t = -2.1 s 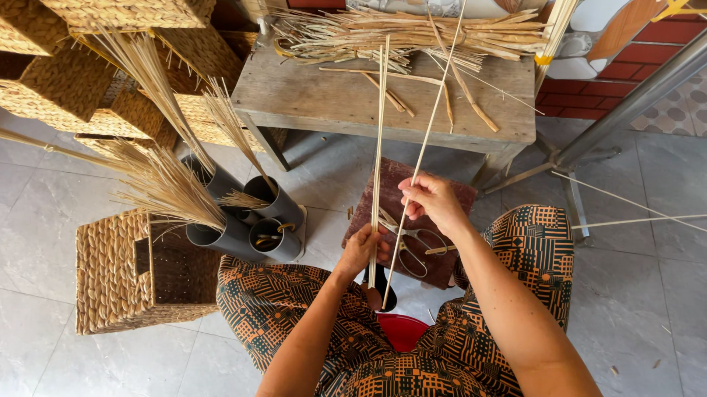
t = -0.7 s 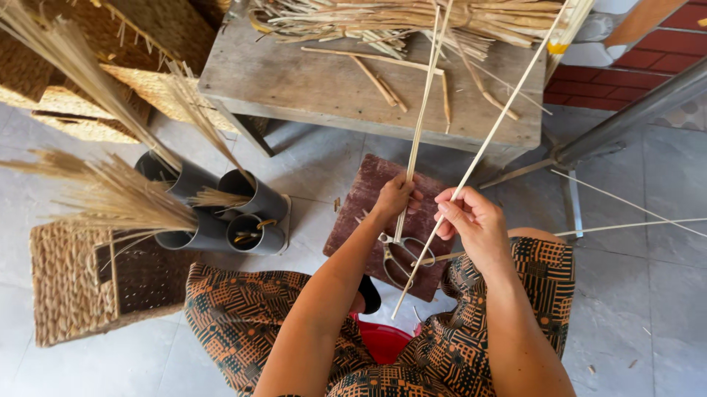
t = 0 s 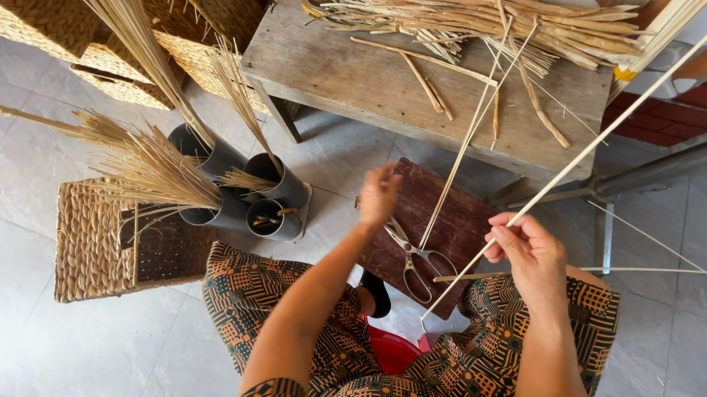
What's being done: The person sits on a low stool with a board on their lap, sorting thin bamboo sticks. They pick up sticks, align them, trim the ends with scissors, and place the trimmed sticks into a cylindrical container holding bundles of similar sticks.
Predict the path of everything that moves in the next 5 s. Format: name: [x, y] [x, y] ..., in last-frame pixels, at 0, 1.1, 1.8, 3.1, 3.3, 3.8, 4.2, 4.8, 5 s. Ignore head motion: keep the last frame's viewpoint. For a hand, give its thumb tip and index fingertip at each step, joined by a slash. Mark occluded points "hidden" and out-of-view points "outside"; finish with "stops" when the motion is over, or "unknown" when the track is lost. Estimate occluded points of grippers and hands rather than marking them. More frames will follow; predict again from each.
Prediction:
bundle of thin bamboo sticks: [250, 119] [235, 98] [414, 170] [426, 138] [437, 144] [424, 177] [403, 189] [325, 306] [309, 322]
long pale bamboo stick: [558, 180] [523, 152] [596, 155] [455, 31] [509, 25] [461, 63] [470, 63] [419, 152] [384, 184]
left hand: [401, 168]/[394, 153] [249, 95]/[243, 96] [420, 188]/[415, 178] [431, 165]/[425, 164] [433, 180]/[426, 176] [448, 164]/[454, 155] [445, 139]/[457, 141] [380, 205]/[388, 222] [352, 237]/[359, 250]
right hand: [498, 228]/[494, 221] [463, 224]/[460, 216] [470, 201]/[465, 198] [410, 186]/[418, 183] [408, 192]/[412, 188] [399, 198]/[405, 192] [376, 227]/[374, 222] [381, 272]/[372, 267] [408, 261]/[401, 256]

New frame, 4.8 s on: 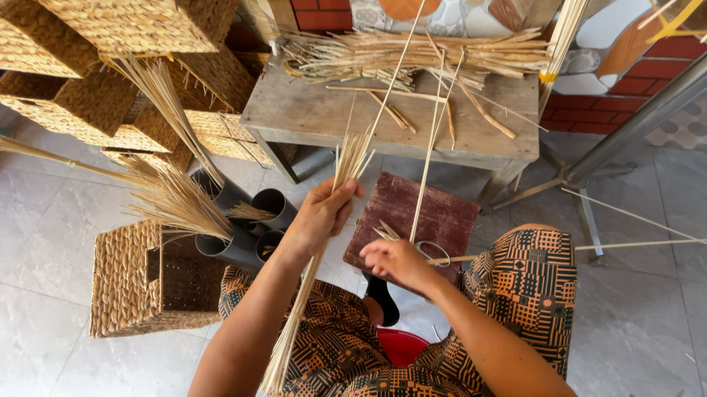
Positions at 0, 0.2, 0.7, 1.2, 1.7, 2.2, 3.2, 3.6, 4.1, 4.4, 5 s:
metal scissors: [413, 248] [413, 248] [413, 248] [413, 248] [404, 249] [403, 253] [397, 273] [387, 268] stops
bundle of thin bamboo sticks: [315, 262] [307, 289] [302, 333] [291, 287] [294, 301] [294, 296] [308, 293] [313, 298] [312, 298] [312, 298] [314, 306]
long pale bamboo stick: [370, 138] [354, 173] [339, 211] [330, 203] [332, 214] [331, 222] [350, 234] [360, 245] [354, 254] [345, 268] [347, 273]
left hand: [349, 183]/[358, 196] [335, 219]/[344, 230] [326, 247]/[335, 257] [315, 241]/[322, 252] [318, 254]/[326, 265] [315, 261]/[324, 272] [332, 269]/[339, 279] [341, 275]/[347, 286] [333, 271]/[343, 276] [328, 268]/[336, 271] [342, 276]/[345, 272]
right hand: [370, 258]/[363, 257] [394, 249]/[388, 247] [417, 258]/[415, 254] [408, 275]/[409, 262] [403, 270]/[409, 258] [410, 256]/[411, 250] [386, 284]/[386, 272] [379, 283]/[378, 269] stops

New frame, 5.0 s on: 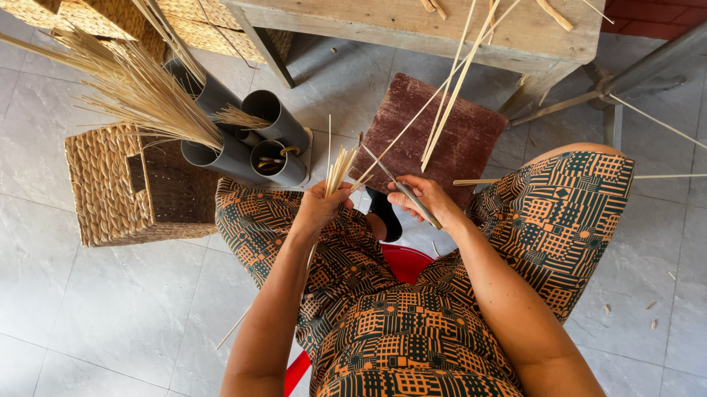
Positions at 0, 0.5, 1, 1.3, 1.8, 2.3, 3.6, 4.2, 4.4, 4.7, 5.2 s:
metal scissors: [401, 186] [403, 192] [401, 199] [402, 200] [400, 203] [401, 202] [404, 179] stops
bundle of thin bamboo sticks: [320, 218] [325, 219] [324, 216] [330, 220] [321, 218] [322, 215] [335, 222] [312, 236] [305, 236] stops
long pale bamboo stick: [356, 185] [352, 196] [348, 205] [351, 209] [347, 206] [268, 258] [402, 174] [526, 99] [514, 83] [486, 99] [473, 106]
short pale bamboo stick: hidden hidden hidden hidden hidden [484, 95] [484, 95] [484, 95] [484, 95] [484, 95] [470, 101]
left hand: [351, 188]/[354, 185] [356, 194]/[359, 190] [352, 200]/[359, 190] [358, 206]/[365, 195] [350, 202]/[358, 193] [351, 200]/[359, 193] [368, 208]/[375, 203] [323, 235]/[326, 235] [317, 223]/[327, 221] [317, 217]/[329, 213] [317, 219]/[329, 213]
right hand: [389, 197]/[390, 188] [388, 200]/[397, 195] [387, 208]/[396, 205] [384, 206]/[395, 200] [387, 209]/[397, 203] [382, 208]/[396, 202] [464, 125]/[453, 135] outside outside [525, 25]/[526, 42] [462, 85]/[466, 93]

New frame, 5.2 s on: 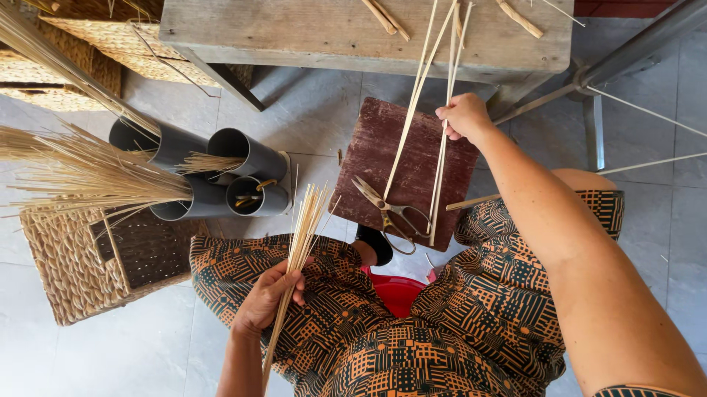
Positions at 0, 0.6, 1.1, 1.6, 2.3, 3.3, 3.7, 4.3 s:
bundle of thin bamboo sticks: [291, 281] [296, 276] [294, 276] [282, 282] [50, 97] [210, 125] stops
long pale bamboo stick: [449, 127] [473, 75] [471, 81] [464, 88] stops
short pale bamboo stick: [444, 127] [471, 76] [468, 81] [461, 89] stops
left hand: [299, 272]/[312, 260] [301, 269]/[314, 258] [300, 269]/[313, 257] [282, 258]/[301, 251] [70, 98]/[68, 80] [259, 168]/[228, 156] [332, 209]/[331, 198] [331, 210]/[336, 201]
right hand: [434, 105]/[439, 112] [461, 93]/[457, 92] [453, 98]/[449, 104] [454, 103]/[462, 108] [484, 117]/[477, 106] [501, 120]/[495, 104] [502, 166]/[506, 169] [478, 183]/[476, 192]

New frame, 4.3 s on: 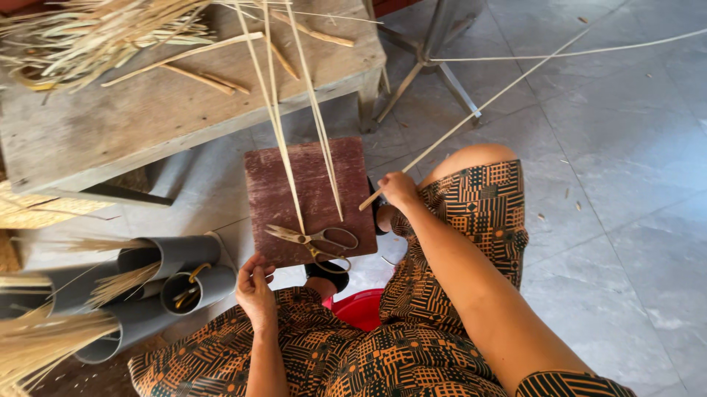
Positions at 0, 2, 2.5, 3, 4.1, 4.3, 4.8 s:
small bunch of flat bamboo strips: [275, 119] [275, 119] [275, 119] [275, 119] [275, 119] [270, 115] [260, 121]
long pale bamboo stick: [492, 101] [347, 246] [319, 287] [278, 354] [488, 121] [468, 106] [403, 71]
right hand: [374, 175]/[378, 183] [216, 371]/outside outside outside [552, 98]/[518, 116] [511, 81]/[483, 100] [355, 74]/[360, 89]

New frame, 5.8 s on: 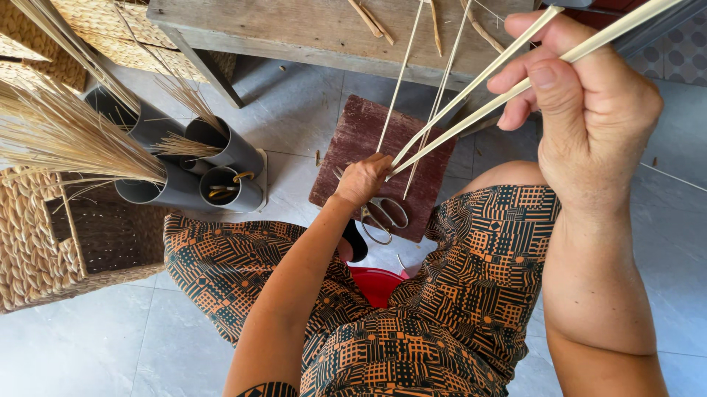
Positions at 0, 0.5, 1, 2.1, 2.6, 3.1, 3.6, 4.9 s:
metal scissors: [370, 207] [370, 207] [370, 207] [370, 207] [367, 203] [364, 202] [368, 211] [365, 263]
small bunch of flat bamboo strips: [470, 88] [463, 108] [556, 154] [253, 292] [236, 339] [219, 359] [198, 359] [186, 357]
long pale bamboo stick: [563, 61] [548, 41] [611, 143] [453, 195] [446, 248] [397, 232] [413, 188] [370, 224]
left hand: [391, 167]/[390, 164] [390, 170]/[395, 167] [381, 203]/[374, 201] [378, 235]/[369, 236] [350, 285]/[351, 289] [309, 286]/[311, 297] [306, 263]/[310, 276] [344, 245]/[348, 260]
right hand: [544, 62]/[521, 36] [513, 54]/[507, 63] outside [359, 237]/[348, 243] [364, 232]/[363, 210] [360, 222]/[364, 202] [372, 225]/[376, 195] [359, 286]/[351, 256]

